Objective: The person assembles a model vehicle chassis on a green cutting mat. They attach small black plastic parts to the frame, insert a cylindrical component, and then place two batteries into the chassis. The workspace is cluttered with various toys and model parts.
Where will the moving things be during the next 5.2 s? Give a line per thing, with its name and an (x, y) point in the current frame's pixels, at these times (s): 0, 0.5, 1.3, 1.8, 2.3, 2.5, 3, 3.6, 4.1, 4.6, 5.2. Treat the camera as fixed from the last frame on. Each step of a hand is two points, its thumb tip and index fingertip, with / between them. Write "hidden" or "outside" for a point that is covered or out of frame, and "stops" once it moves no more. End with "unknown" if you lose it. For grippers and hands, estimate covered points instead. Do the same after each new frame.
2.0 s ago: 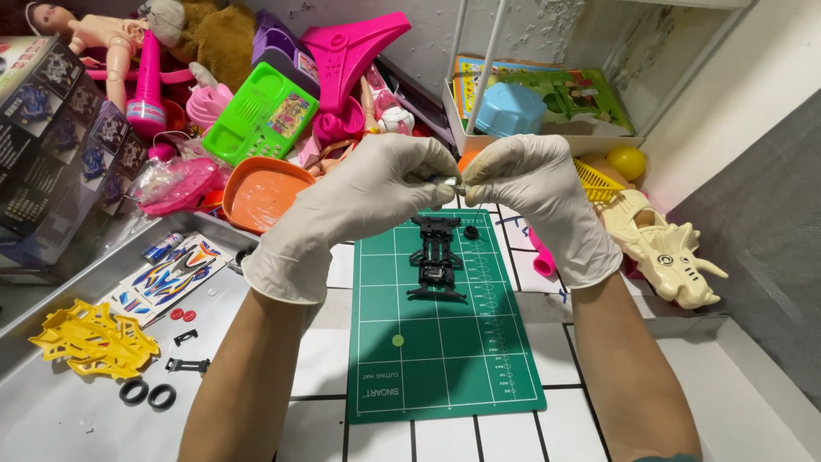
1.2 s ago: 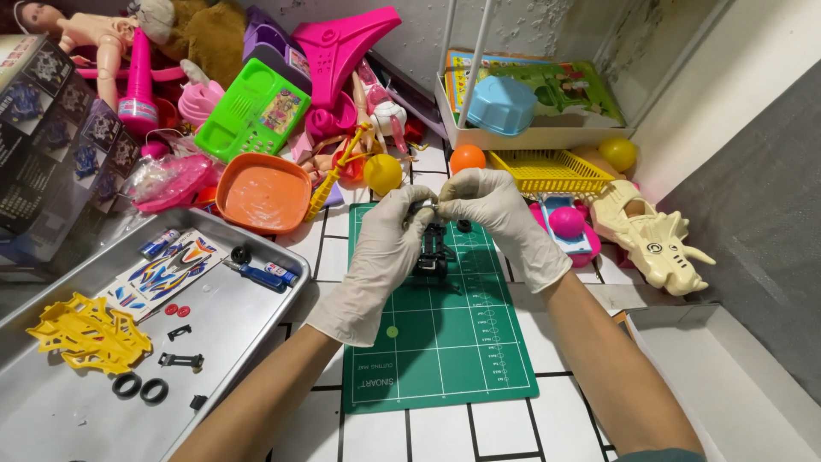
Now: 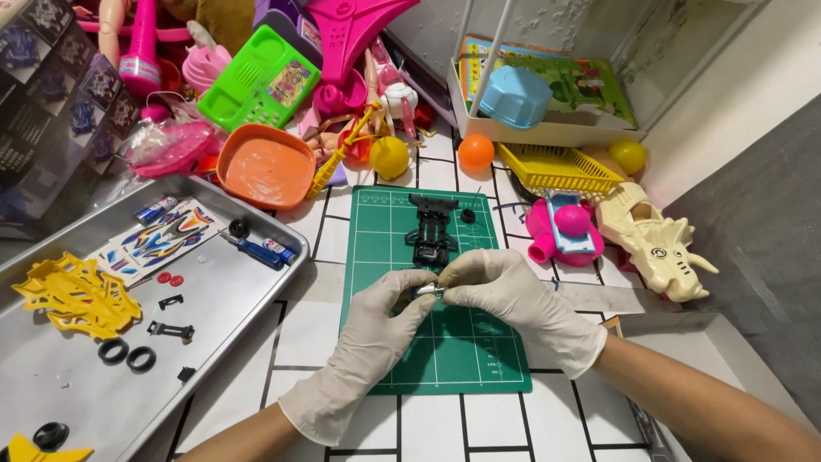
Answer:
small silver motor with blue end cap: (426, 289) (424, 286) (428, 295) (430, 307) (428, 305) (428, 305) (429, 307) (427, 311) (429, 313) (426, 309) (415, 286)
left hand: (432, 296)/(434, 278) (431, 295)/(430, 270) (432, 303)/(437, 284) (430, 311)/(440, 292) (428, 311)/(437, 294) (429, 309)/(438, 292) (427, 310)/(440, 293) (425, 312)/(437, 295) (425, 311)/(437, 296) (422, 307)/(434, 290) (416, 291)/(423, 267)
right hand: (446, 297)/(442, 280) (445, 291)/(440, 276) (436, 309)/(439, 289) (434, 322)/(439, 303) (432, 316)/(439, 302) (433, 318)/(440, 302) (434, 323)/(440, 306) (430, 320)/(435, 311) (428, 323)/(435, 308) (425, 316)/(433, 301) (420, 302)/(425, 283)

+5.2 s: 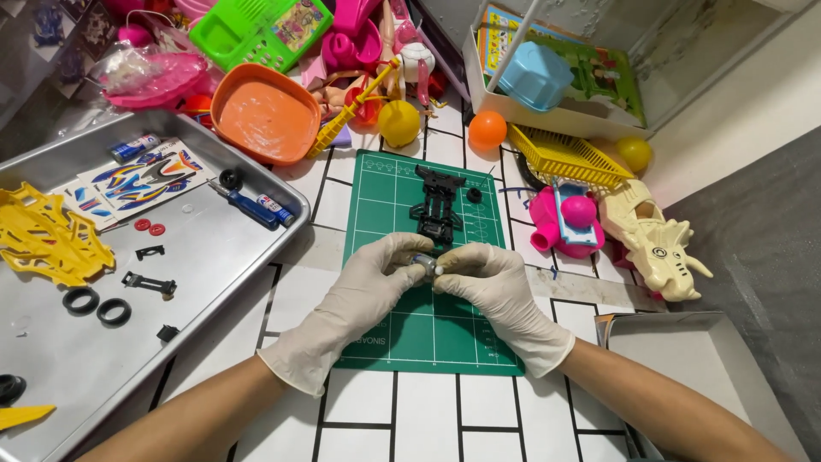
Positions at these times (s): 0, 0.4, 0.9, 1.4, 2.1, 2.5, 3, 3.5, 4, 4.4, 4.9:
small silver motor with blue end cap: (425, 263) (428, 270) hidden hidden hidden hidden hidden hidden (425, 259) (439, 261) (440, 271)
open cardboard kit box: (693, 372) (693, 372) (693, 372) (693, 372) (692, 420) (662, 355) (676, 176) (667, 165) (677, 173) stops
left hand: (427, 269)/(435, 244) (427, 247)/(451, 257) (440, 266)/(441, 257) (438, 278)/(443, 268) (437, 277)/(441, 270) (437, 276)/(441, 271) (437, 277)/(441, 270) (430, 275)/(437, 270) (441, 271)/(438, 250) (460, 273)/(456, 253) (460, 285)/(452, 258)
right hand: (428, 281)/(436, 261) (428, 278)/(436, 258) (426, 283)/(434, 259) (499, 248)/(489, 230) (629, 299)/(600, 308) (631, 217)/(607, 206) (680, 56)/(656, 38) (664, 87)/(634, 74) (476, 256)/(472, 232) (446, 279)/(455, 252) (450, 273)/(458, 268)

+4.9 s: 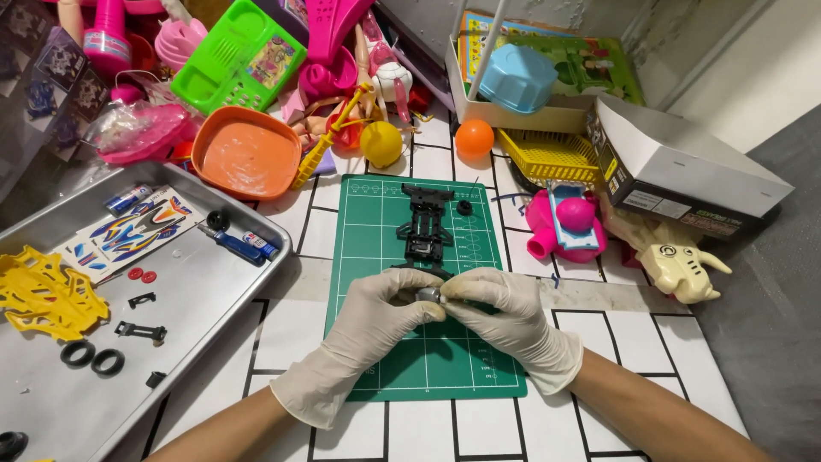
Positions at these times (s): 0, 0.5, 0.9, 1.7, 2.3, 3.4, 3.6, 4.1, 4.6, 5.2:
small silver motor with blue end cap: (427, 295) (426, 293) (426, 293) (425, 296) (430, 294) (422, 285) (425, 291) (427, 290) (430, 292) (417, 282)
left hand: (449, 308)/(441, 280) (437, 299)/(437, 282) (434, 296)/(436, 277) (429, 304)/(437, 282) (430, 299)/(438, 276) (427, 293)/(426, 267) (427, 294)/(431, 272) (427, 292)/(431, 270) (430, 294)/(437, 272) (422, 296)/(421, 259)
right hand: (436, 297)/(442, 293) (436, 293)/(442, 287) (431, 294)/(437, 290) (439, 299)/(434, 296) (432, 304)/(435, 288) (437, 292)/(435, 289) (434, 293)/(431, 295) (434, 299)/(432, 300) (435, 294)/(434, 298) (438, 296)/(434, 267)

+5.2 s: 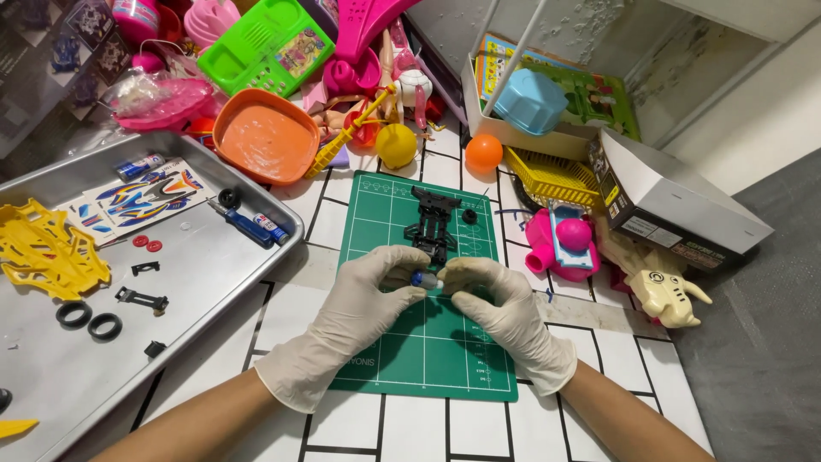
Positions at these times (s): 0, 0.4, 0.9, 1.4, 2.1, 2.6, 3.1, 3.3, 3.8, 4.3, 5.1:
small silver motor with blue end cap: (426, 280) (432, 300) (466, 256) (462, 259) (452, 266) (427, 276) (422, 275) (423, 274) hidden hidden (431, 277)
black model car chassis: (432, 227) (432, 227) (434, 234) (429, 251) (423, 263) (421, 265) (421, 265) (422, 262) (421, 255) (423, 255) (426, 262)
left hand: (429, 294)/(433, 258) (439, 315)/(444, 266) (419, 286)/(426, 247) (415, 289)/(421, 258) (410, 306)/(418, 274) (400, 283)/(413, 260) (397, 273)/(414, 267) (405, 273)/(420, 261) (417, 277)/(425, 269) (415, 279)/(418, 278) (416, 277)/(421, 270)
right hand: (445, 296)/(444, 267) (432, 316)/(436, 290) (471, 261)/(469, 242) (460, 269)/(468, 246) (452, 274)/(462, 258) (433, 282)/(435, 271) (429, 280)/(429, 272) (430, 279)/(431, 272) (430, 280)/(431, 271) (429, 281)/(431, 274) (444, 265)/(445, 260)

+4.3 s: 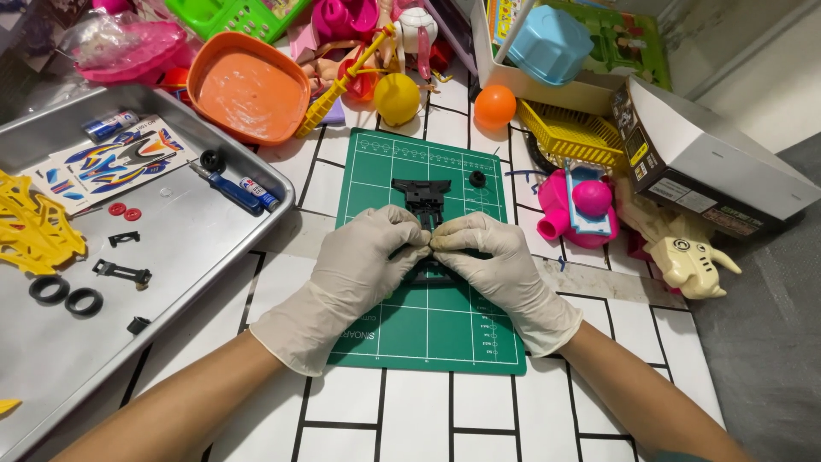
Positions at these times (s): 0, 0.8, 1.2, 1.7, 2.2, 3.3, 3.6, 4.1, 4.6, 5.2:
left hand: (418, 249)/(421, 248) (419, 248)/(423, 241) (420, 247)/(425, 239) (415, 251)/(420, 247) (413, 250)/(414, 254) (417, 286)/(425, 250) stops
right hand: (433, 253)/(434, 245) (449, 235)/(450, 229) (432, 249)/(440, 238) (432, 251)/(437, 243) (429, 251)/(430, 243) (440, 247)/(437, 246) (445, 217)/(446, 207) (428, 206)/(424, 196) (427, 204)/(426, 190) (443, 193)/(434, 182)

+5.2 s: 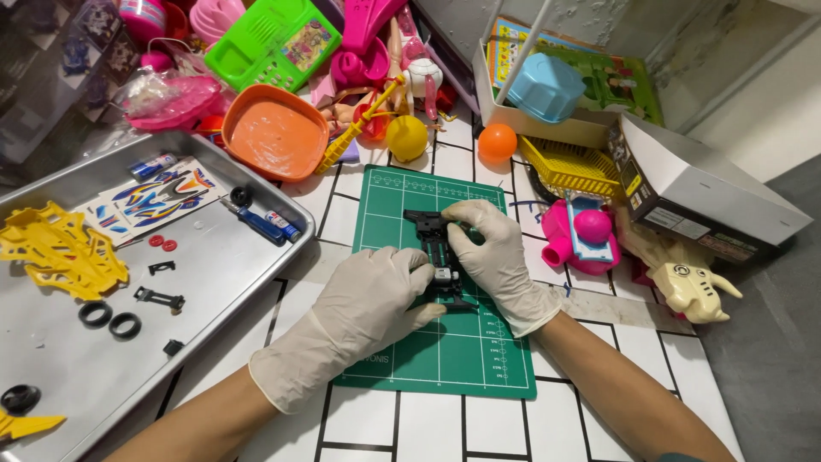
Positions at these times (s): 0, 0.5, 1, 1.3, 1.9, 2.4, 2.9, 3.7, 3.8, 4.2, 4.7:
blue and white AA battery: (153, 167) (153, 167) (153, 167) hidden hidden hidden (474, 185) (480, 223) (477, 225) stops
left hand: (428, 307)/(425, 272) (284, 209)/(276, 206) (290, 229)/(269, 176) (253, 195)/(238, 165) (171, 150)/(160, 154) (148, 148)/(157, 148) (451, 194)/(448, 195) (441, 300)/(413, 231) (436, 300)/(415, 240) (433, 305)/(421, 250) (434, 309)/(423, 248)
right hand: (451, 223)/(443, 214) (451, 223)/(442, 216) (451, 223)/(441, 219) (452, 224)/(442, 219) (453, 225)/(445, 219) (463, 222)/(453, 214) (475, 193)/(474, 165) (478, 223)/(484, 200) (474, 226)/(481, 200) (466, 235)/(475, 212) (474, 232)/(485, 211)

